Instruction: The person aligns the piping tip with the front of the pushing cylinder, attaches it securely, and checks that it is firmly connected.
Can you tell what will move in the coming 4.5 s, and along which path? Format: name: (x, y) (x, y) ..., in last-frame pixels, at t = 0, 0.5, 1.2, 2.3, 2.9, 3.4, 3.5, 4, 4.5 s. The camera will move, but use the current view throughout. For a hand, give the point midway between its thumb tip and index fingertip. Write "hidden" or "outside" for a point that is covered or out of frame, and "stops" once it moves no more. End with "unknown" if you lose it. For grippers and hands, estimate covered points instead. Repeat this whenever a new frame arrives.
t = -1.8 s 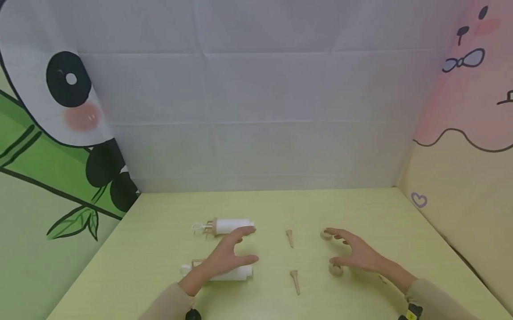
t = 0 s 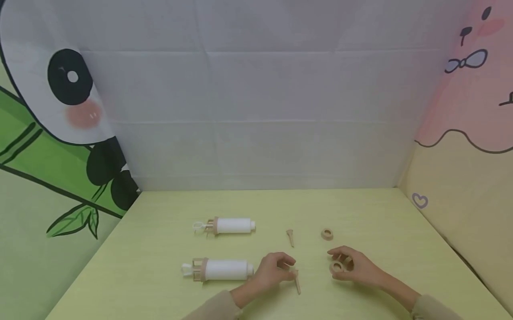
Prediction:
long beige piping tip: (297, 281) (296, 280) (300, 278) (288, 257) (283, 243) (280, 233) (280, 234) (278, 232) (286, 233)
beige coupler ring: (337, 268) (337, 268) (336, 267) (324, 261) (302, 242) (291, 236) (289, 236) (284, 234) (281, 233)
left hand: (289, 269) (289, 271) (289, 266) (275, 248) (270, 237) (266, 229) stops
right hand: (322, 263) (322, 263) (323, 265) (314, 259) (294, 241) (283, 234) (282, 235) (276, 232) (275, 231)

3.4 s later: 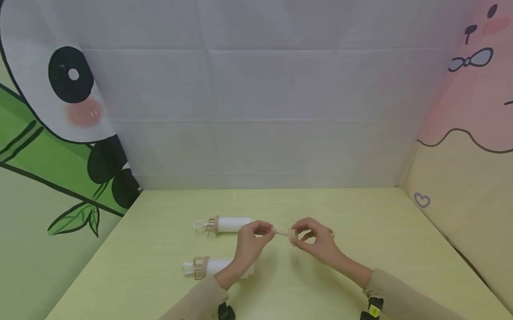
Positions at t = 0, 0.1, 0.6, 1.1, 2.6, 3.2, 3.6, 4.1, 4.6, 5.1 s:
long beige piping tip: (281, 233) (281, 233) (279, 231) (288, 232) (290, 234) (289, 234) (289, 234) (290, 235) stops
beige coupler ring: (293, 236) (291, 236) (286, 233) (283, 232) (282, 235) (282, 236) (282, 237) (284, 238) stops
left hand: (268, 228) (268, 228) (268, 228) (271, 230) (273, 237) (272, 239) (272, 239) (266, 239) (239, 241) (219, 247)
right hand: (285, 234) (284, 234) (278, 232) (277, 230) (275, 234) (275, 235) (275, 235) (276, 236) stops

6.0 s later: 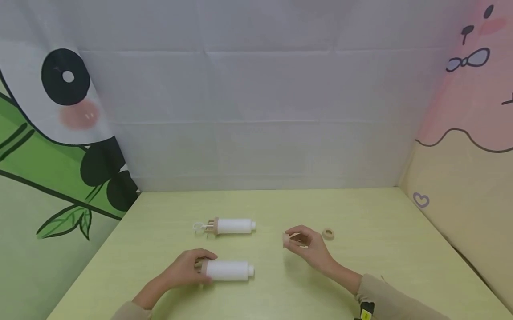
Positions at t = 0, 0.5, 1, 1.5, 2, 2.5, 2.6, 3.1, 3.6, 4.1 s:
large white piping cylinder: (222, 270) (227, 267) (238, 254) (243, 247) (246, 245) (248, 245) (248, 245) stops
left hand: (209, 268) (213, 265) (223, 254) (227, 248) (230, 248) stops

